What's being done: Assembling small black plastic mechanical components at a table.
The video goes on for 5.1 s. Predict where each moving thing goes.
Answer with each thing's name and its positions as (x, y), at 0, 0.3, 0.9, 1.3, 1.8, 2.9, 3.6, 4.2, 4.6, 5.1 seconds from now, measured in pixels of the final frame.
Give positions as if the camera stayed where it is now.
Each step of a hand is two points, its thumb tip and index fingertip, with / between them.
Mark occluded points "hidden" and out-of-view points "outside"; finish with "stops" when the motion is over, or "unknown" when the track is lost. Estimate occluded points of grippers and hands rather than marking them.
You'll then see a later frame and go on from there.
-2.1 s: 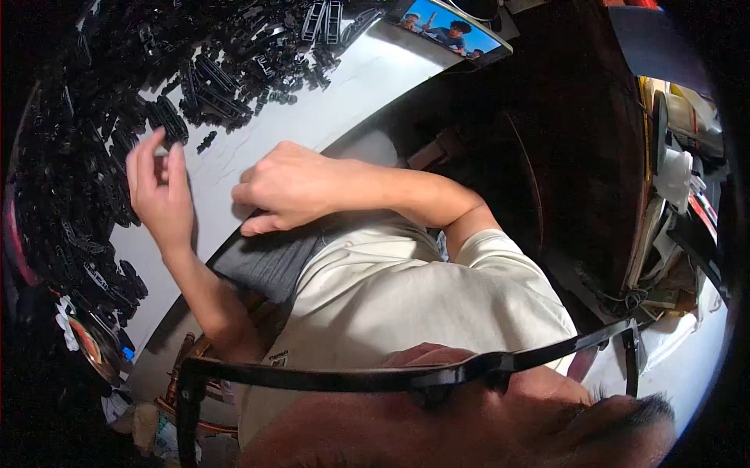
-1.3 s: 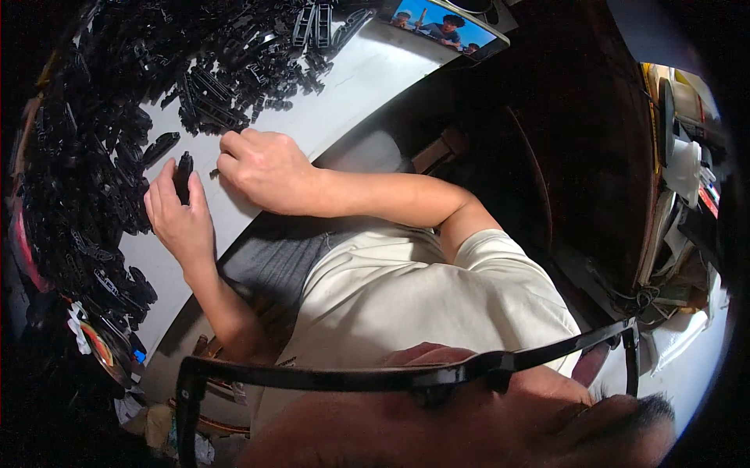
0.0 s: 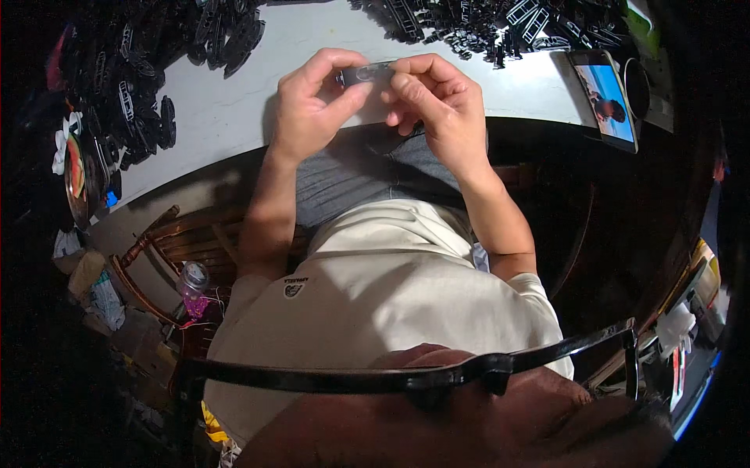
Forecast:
black oval plastic clip: (366, 74) (368, 79) (364, 79) (349, 83) hidden hidden hidden hidden hidden hidden
black oval plastic clip: outside outside outside outside outside (310, 57) (323, 57) (310, 57) (315, 59) (364, 62)
left hand: (364, 87)/(361, 63) (367, 90)/(369, 67) (360, 92)/(363, 69) (331, 90)/(333, 73) outside (313, 63)/(305, 47) (316, 64)/(324, 38) (308, 62)/(311, 40) (310, 63)/(313, 43) (359, 73)/(361, 50)
right hand: (398, 77)/(389, 74) (394, 71)/(386, 76) (391, 75)/(391, 82) (355, 100)/(381, 88) (357, 116)/(380, 99) (387, 67)/(388, 46) (385, 58)/(395, 47) (385, 62)/(390, 49) (392, 74)/(397, 65) (423, 63)/(413, 58)

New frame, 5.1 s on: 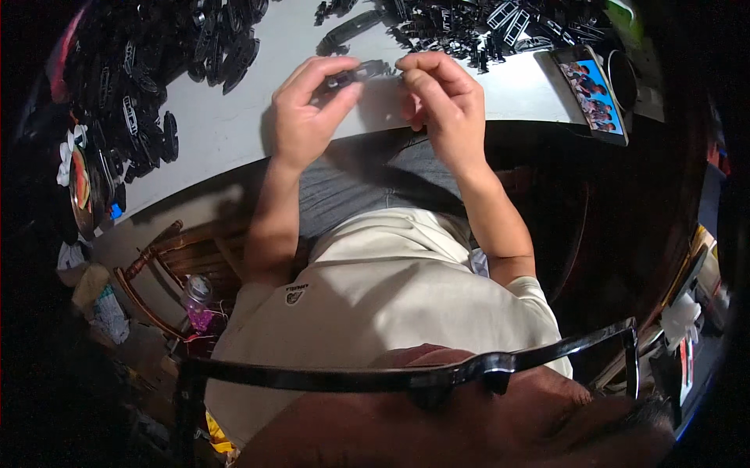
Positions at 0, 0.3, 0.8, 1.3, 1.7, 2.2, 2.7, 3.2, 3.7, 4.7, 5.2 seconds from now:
black oval plastic clip: (355, 75) (357, 79) (356, 80) (352, 88) (352, 93) (361, 112) hidden hidden hidden hidden hidden
black oval plastic clip: (353, 27) (353, 27) (353, 27) (353, 27) (353, 27) (353, 27) (348, 28) (268, 38) (296, 71) (343, 84) (324, 89)
left hand: (351, 86)/(351, 64) (356, 92)/(357, 68) (357, 93)/(359, 66) (356, 96)/(364, 70) (356, 101)/(366, 72) (354, 126)/(367, 101) (353, 31)/(343, 6) (281, 45)/(266, 35) (300, 76)/(289, 65) (348, 96)/(352, 71) (329, 96)/(331, 70)
right hand: (410, 73)/(401, 69) (402, 62)/(387, 71) (362, 102)/(375, 96) (377, 79)/(374, 81) (370, 84)/(373, 86) (372, 126)/(384, 105) (339, 87)/(357, 75) (323, 62)/(338, 52) (362, 86)/(361, 70) (370, 97)/(357, 74) (349, 96)/(347, 77)

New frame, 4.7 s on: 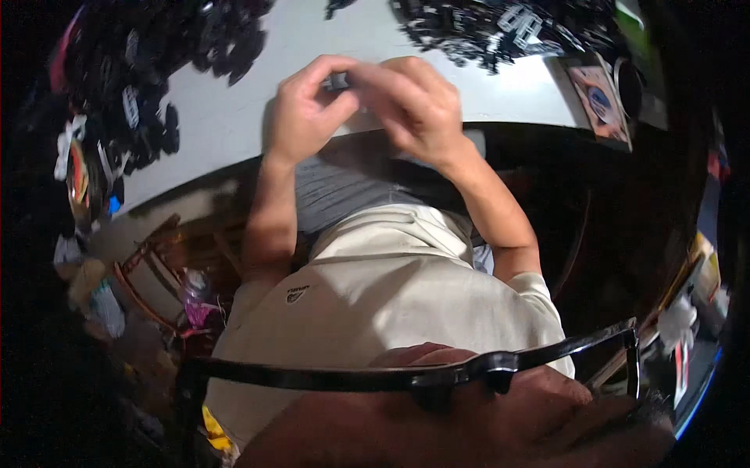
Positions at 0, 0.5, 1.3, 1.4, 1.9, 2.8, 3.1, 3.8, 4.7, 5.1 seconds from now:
black oval plastic clip: (345, 81) (325, 86) (317, 86) (316, 88) (340, 79) hidden hidden hidden hidden hidden
black oval plastic clip: hidden hidden hidden hidden hidden hidden outside (368, 63) (366, 80) (361, 86)
left hand: (349, 93)/(353, 68) (329, 93)/(331, 67) (322, 92)/(323, 67) (322, 94)/(323, 68) (315, 90)/(321, 74) outside (357, 4)/outside (359, 78)/(354, 54) (359, 91)/(360, 68) (361, 96)/(363, 72)
right hand: (372, 94)/(360, 71) (351, 93)/(348, 74) (346, 78)/(349, 80) (345, 82)/(348, 84) (350, 85)/(370, 64) (401, 46)/(414, 50) (406, 54)/(412, 47) (426, 55)/(406, 61) (400, 71)/(390, 65) (384, 77)/(381, 80)

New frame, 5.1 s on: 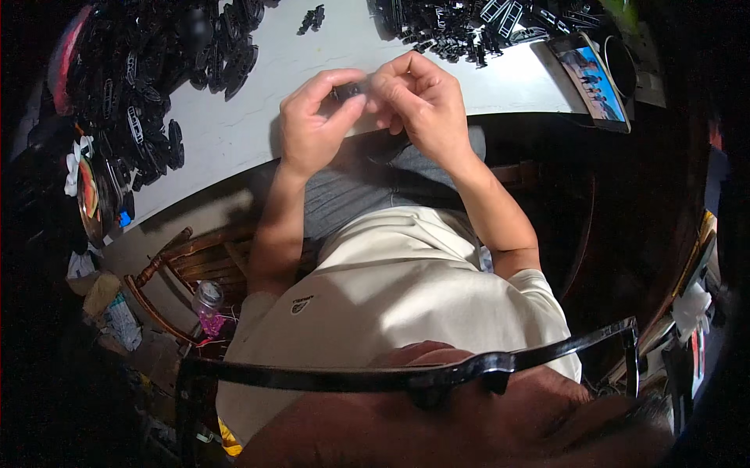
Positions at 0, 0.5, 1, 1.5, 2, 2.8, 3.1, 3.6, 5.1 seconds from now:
black oval plastic clip: (356, 89) (361, 110) (239, 71) (247, 60) stops
black oval plastic clip: hidden hidden hidden (278, 83) (306, 76) (366, 84) (365, 85) (366, 89) (347, 96)
left hand: (358, 99)/(359, 76) (344, 120)/(350, 109) (241, 76)/(227, 66) (280, 85)/(269, 70) (296, 74)/(304, 58) (357, 91)/(351, 71) (369, 95)/(367, 73) (373, 98)/(374, 74) (350, 103)/(354, 79)
right hand: (378, 79)/(376, 83) (364, 121)/(380, 107) (406, 72)/(406, 48) (406, 71)/(407, 53) (402, 71)/(413, 63) (405, 70)/(395, 72) (405, 84)/(391, 82) (394, 89)/(387, 89) (378, 84)/(387, 89)

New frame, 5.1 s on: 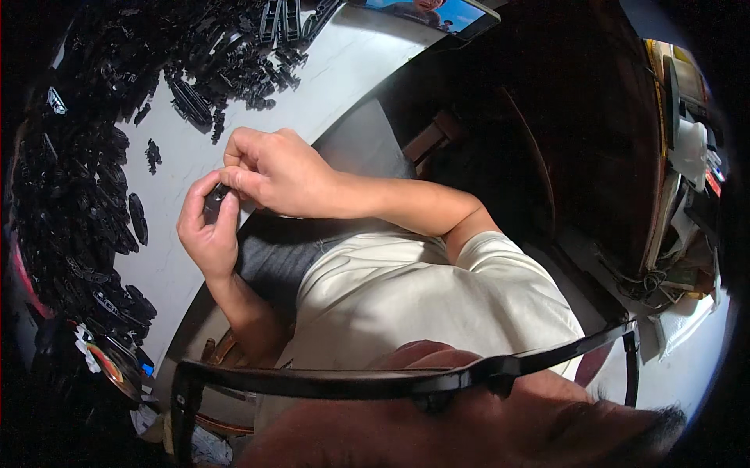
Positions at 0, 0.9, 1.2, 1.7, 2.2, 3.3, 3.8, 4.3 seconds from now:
small black notched plastic pieces: (152, 156) (152, 156) (152, 156) (152, 156) (152, 156) (152, 156) (152, 156) (167, 148)
left hand: (229, 195)/(218, 175) (214, 258)/(199, 240) (181, 342)/(158, 331) (181, 351)/(161, 341) (167, 391)/(147, 381) outside (65, 343)/(52, 327) (175, 150)/(164, 142)
right hand: (225, 176)/(238, 171) (256, 242)/(268, 213) (268, 238)/(275, 217) (223, 143)/(223, 122) (222, 150)/(234, 139) (220, 158)/(229, 147) (224, 159)/(231, 148) (222, 146)/(226, 133)

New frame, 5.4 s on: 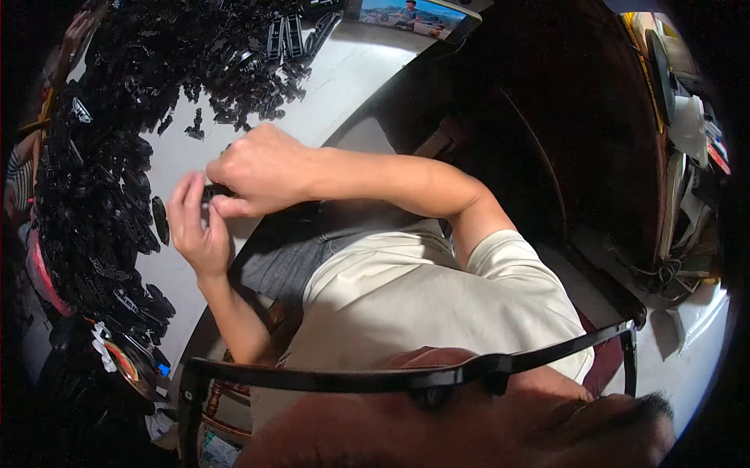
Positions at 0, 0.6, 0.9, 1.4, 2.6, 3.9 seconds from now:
black oval plastic clip: (214, 192) (196, 202) (198, 202) (227, 185) (237, 198) hidden
left hand: (205, 197)/(190, 174) (200, 204)/(186, 192) (202, 206)/(190, 191) (239, 191)/(225, 176) (250, 195)/(239, 177) (174, 223)/(157, 218)
right hand: (220, 201)/(233, 175) (228, 163)/(233, 152) (246, 168)/(248, 160) (246, 167)/(243, 166) (247, 178)/(252, 178) (235, 180)/(231, 171)

